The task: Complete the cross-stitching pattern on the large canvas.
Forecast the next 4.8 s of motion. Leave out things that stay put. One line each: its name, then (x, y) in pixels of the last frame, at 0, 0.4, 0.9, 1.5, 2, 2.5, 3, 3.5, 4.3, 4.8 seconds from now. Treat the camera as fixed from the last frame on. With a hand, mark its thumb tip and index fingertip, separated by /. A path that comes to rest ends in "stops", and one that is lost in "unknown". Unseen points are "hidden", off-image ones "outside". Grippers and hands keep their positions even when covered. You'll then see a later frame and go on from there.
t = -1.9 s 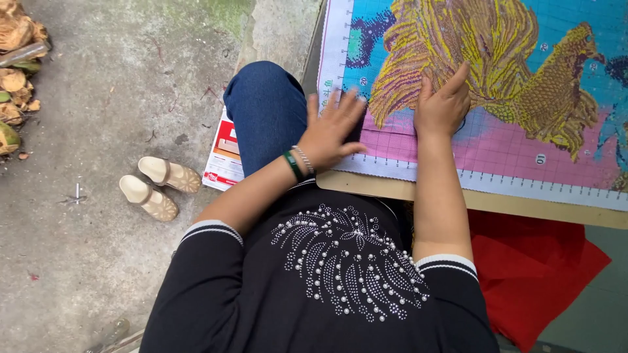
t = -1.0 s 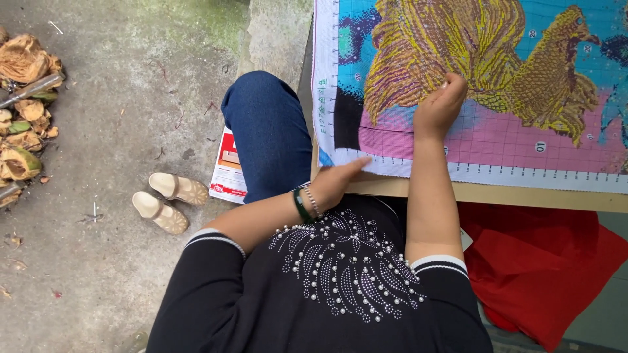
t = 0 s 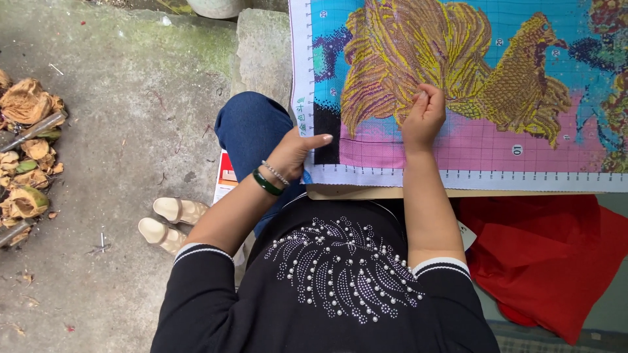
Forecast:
goldfish cross-stitch canvas: (457, 82) (456, 84) (455, 90) (451, 96) (452, 96) (450, 100) stops
needle with black thread: (391, 142) (539, 93) (380, 148) (372, 155) (372, 155) (370, 155) (389, 157) (465, 157) (368, 155) (371, 151)
left hand: (333, 135)/(323, 125) (343, 143)/(337, 120) (350, 157)/(346, 141) (347, 154)/(343, 141) (347, 158)/(342, 144) (349, 158)/(344, 140) (347, 169)/(343, 144) (343, 168)/(339, 139) (347, 162)/(343, 142) (347, 161)/(344, 142)
right hand: (427, 95)/(420, 87) (595, 84)/(598, 79) (391, 153)/(386, 146) (353, 166)/(352, 163) (353, 165)/(351, 163) (349, 162)/(351, 162) (340, 161)/(339, 164) (604, 180)/(604, 174) (353, 168)/(352, 165) (353, 165)/(353, 164)

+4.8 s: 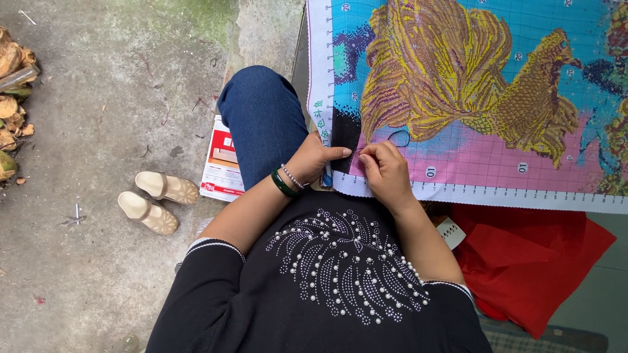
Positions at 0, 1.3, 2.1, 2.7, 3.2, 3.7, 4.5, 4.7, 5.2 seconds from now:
needle with black thread: (383, 141) (469, 152) (374, 144) (376, 142) (376, 141) (371, 146) (385, 146) stops
left hand: (358, 149)/(356, 129) (352, 160)/(346, 121) (355, 155)/(352, 132) (354, 152)/(352, 129) (353, 154)/(350, 128) (352, 154)/(351, 131) (353, 150)/(348, 139) (342, 144)/(339, 134) (337, 146)/(337, 126)
right hand: (362, 153)/(361, 153) (624, 176)/(610, 171) (360, 161)/(359, 157) (363, 156)/(361, 155) (357, 157)/(359, 155) (390, 147)/(397, 126) (386, 139)/(402, 114) (389, 136)/(404, 113) (479, 305)/(479, 286)

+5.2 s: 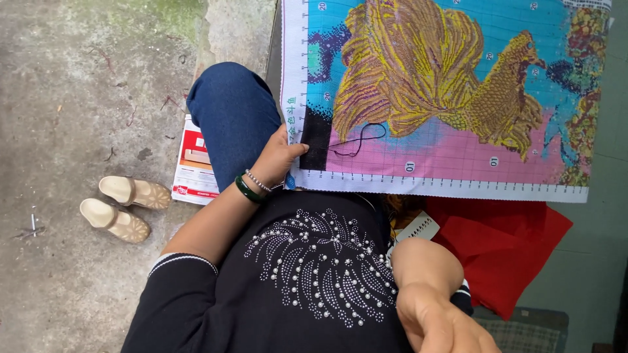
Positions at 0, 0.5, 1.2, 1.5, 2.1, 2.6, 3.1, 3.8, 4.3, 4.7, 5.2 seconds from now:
goldfish cross-stitch canvas: (446, 95) (446, 97) (446, 99) (444, 101) (446, 101) (447, 102) (447, 102) (446, 103) (443, 106) stops
needle with black thread: (359, 140) (359, 140) (372, 133) (364, 145) (353, 151) (431, 150) (367, 154) (368, 152) (372, 152) (362, 154) (406, 147)
left hand: (311, 145)/(310, 124) (311, 149)/(311, 126) (343, 160)/(339, 145) (341, 148)/(338, 144) (339, 147)/(336, 137) (328, 147)/(330, 136) (340, 154)/(332, 141) (339, 155)/(332, 141) (339, 156)/(331, 140) (341, 163)/(335, 141) (331, 155)/(331, 136)
right hand: (450, 299)/(449, 280) (389, 226)/(388, 230) (340, 151)/(339, 151) (388, 138)/(386, 144) (384, 140)/(386, 143) (526, 158)/(541, 152) (346, 166)/(345, 160) (345, 160)/(343, 159) (337, 162)/(341, 161) (350, 158)/(338, 151) (512, 152)/(510, 151)

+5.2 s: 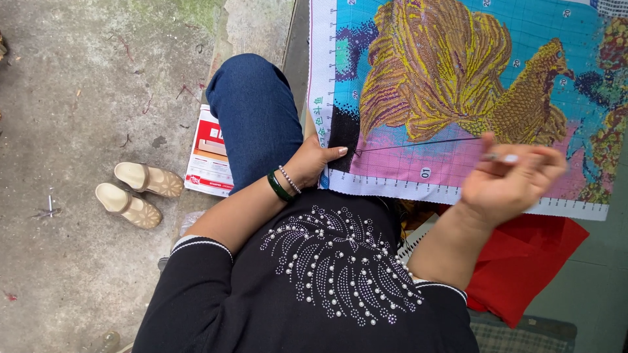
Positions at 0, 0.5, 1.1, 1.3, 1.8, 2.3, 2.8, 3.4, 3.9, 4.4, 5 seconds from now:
needle with black thread: (427, 143) (380, 155) (382, 152) (382, 152) (388, 151) (388, 150) (396, 151) (437, 156) (381, 154) stops
left hand: (347, 149)/(348, 129) (353, 148)/(349, 132) (355, 153)/(350, 134) (356, 153)/(351, 134) (354, 154)/(349, 136) (355, 153)/(349, 133) (356, 162)/(352, 139) (347, 148)/(347, 128) (356, 156)/(350, 137) stops
right hand: (540, 152)/(538, 151) (407, 156)/(396, 153) (361, 162)/(358, 157) (360, 162)/(358, 158) (360, 159)/(359, 158) (354, 156)/(357, 156) (351, 156)/(346, 155) (545, 169)/(542, 169) (359, 166)/(359, 161) (359, 162)/(357, 160) (352, 163)/(353, 163)

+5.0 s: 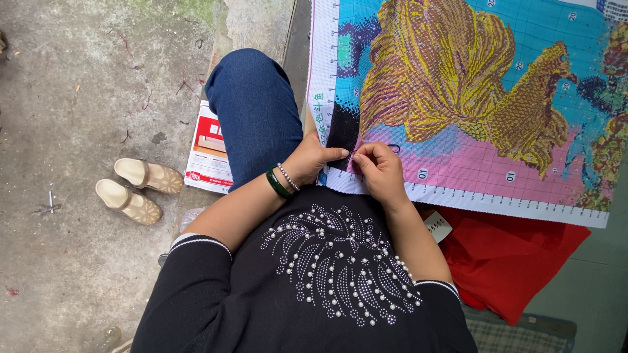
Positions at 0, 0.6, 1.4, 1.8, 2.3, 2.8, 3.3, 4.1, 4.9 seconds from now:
needle with black thread: (385, 149) (363, 151) (373, 148) (377, 145) (377, 145) (378, 145) (380, 141) (385, 135) (376, 144)
right hand: (352, 158)/(354, 158) (377, 149)/(375, 156) (371, 168)/(369, 161) (360, 163)/(358, 158) (360, 161)/(358, 157) (360, 161)/(358, 158) (357, 159)/(355, 158) (351, 150)/(347, 152) (372, 164)/(369, 156)

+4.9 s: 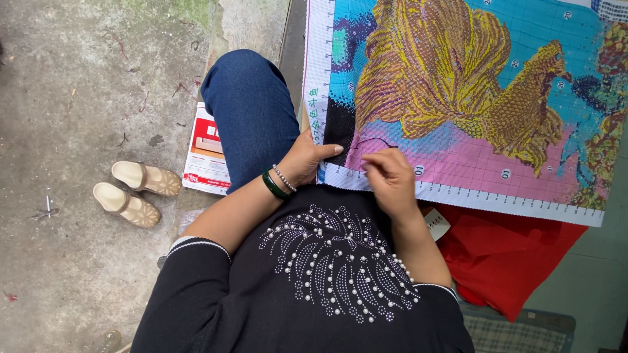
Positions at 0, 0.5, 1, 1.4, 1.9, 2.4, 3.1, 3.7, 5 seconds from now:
goldfish cross-stitch canvas: (461, 104) (461, 105) (460, 106) (458, 107) (460, 107) (458, 106) (465, 73) (467, 69) (460, 76)
needle with black thread: (371, 143) (368, 146) (369, 146) (369, 146) (385, 155) (435, 155) (404, 115) (408, 111) (429, 114)
left hand: (348, 147)/(341, 127) (349, 155)/(342, 129) (349, 152)/(341, 131) (348, 153)/(342, 131) (343, 143)/(343, 131) (330, 136)/(330, 124) (311, 108)/(294, 66) (362, 153)/(352, 92) (305, 137)/(291, 147)
right hand: (367, 164)/(364, 155) (355, 160)/(353, 157) (354, 157)/(351, 156) (353, 157)/(351, 157) (340, 154)/(339, 154) (554, 176)/(551, 176) (475, 104)/(472, 100) (460, 98)/(456, 95) (337, 121)/(370, 73)

